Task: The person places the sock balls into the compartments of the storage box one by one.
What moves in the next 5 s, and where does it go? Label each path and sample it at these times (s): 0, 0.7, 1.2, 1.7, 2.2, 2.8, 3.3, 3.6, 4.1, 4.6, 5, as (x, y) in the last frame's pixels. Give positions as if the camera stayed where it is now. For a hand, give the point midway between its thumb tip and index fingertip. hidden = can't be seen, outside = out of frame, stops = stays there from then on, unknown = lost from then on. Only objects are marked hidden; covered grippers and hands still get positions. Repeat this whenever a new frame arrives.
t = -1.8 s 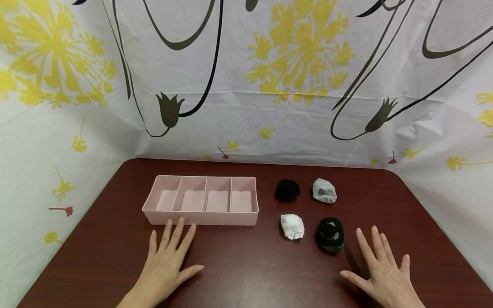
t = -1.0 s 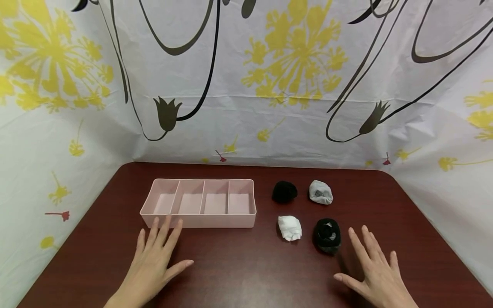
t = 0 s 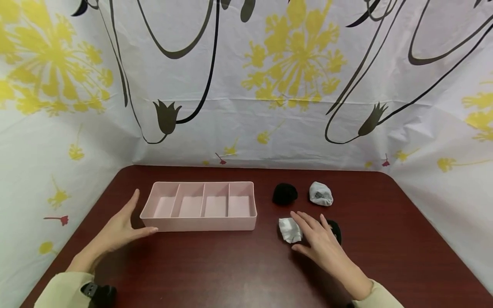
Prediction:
white sock ball: (290, 230) (290, 231) (289, 231) (263, 196) (242, 198) (239, 205) (241, 207) (246, 205) stops
right hand: (297, 230) (295, 229) (293, 229) (270, 197) (248, 198) (242, 203) (246, 202) (259, 197) (318, 211) (334, 233) (334, 238)

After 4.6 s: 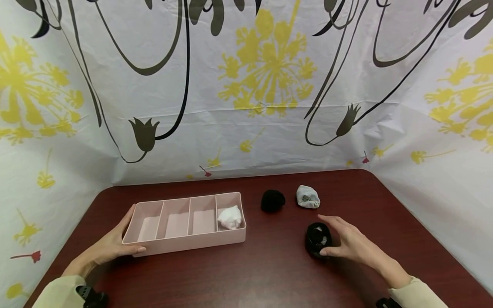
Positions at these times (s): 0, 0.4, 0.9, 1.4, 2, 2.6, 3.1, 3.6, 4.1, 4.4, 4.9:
black and gray patterned sock ball: (319, 240) (319, 240) (318, 240) (298, 227) (241, 210) (210, 208) (203, 211) (201, 216) stops
right hand: (322, 234) (322, 239) (322, 239) (303, 227) (246, 211) (215, 209) (207, 212) (206, 215) stops

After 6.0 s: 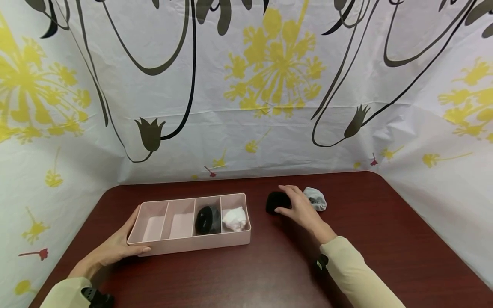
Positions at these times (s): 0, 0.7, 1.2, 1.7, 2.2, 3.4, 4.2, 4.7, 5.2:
plain black sock ball: (278, 203) (277, 203) (277, 203) (276, 199) (253, 192) (199, 204) (180, 215) (177, 223) (175, 227)
right hand: (280, 198) (280, 201) (281, 202) (278, 198) (257, 192) (201, 206) (183, 215) (181, 222) (181, 225)

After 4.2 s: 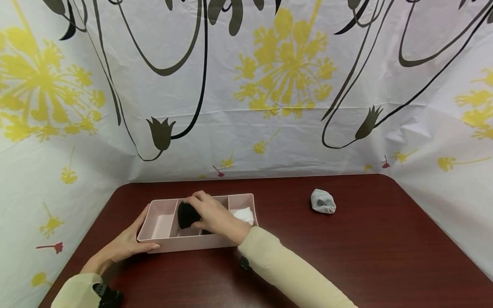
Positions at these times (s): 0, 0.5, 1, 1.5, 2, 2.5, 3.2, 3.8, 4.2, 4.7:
plain black sock ball: (189, 214) (185, 221) (183, 226) (184, 226) (189, 228) stops
right hand: (192, 214) (190, 220) (190, 224) (191, 224) (196, 216) (241, 199) (320, 191) (327, 196) (326, 197) (323, 198)

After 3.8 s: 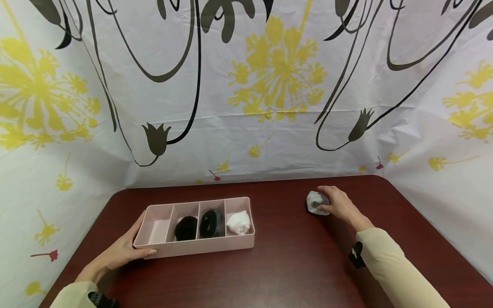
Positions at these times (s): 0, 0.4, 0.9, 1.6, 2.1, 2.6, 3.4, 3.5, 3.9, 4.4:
light gray sock ball: (318, 203) (318, 203) (316, 204) (274, 196) (223, 203) (190, 210) (159, 218) (157, 219) (155, 223) (152, 230)
right hand: (322, 197) (321, 198) (318, 199) (278, 190) (227, 196) (194, 204) (165, 212) (164, 214) (158, 217) (157, 224)

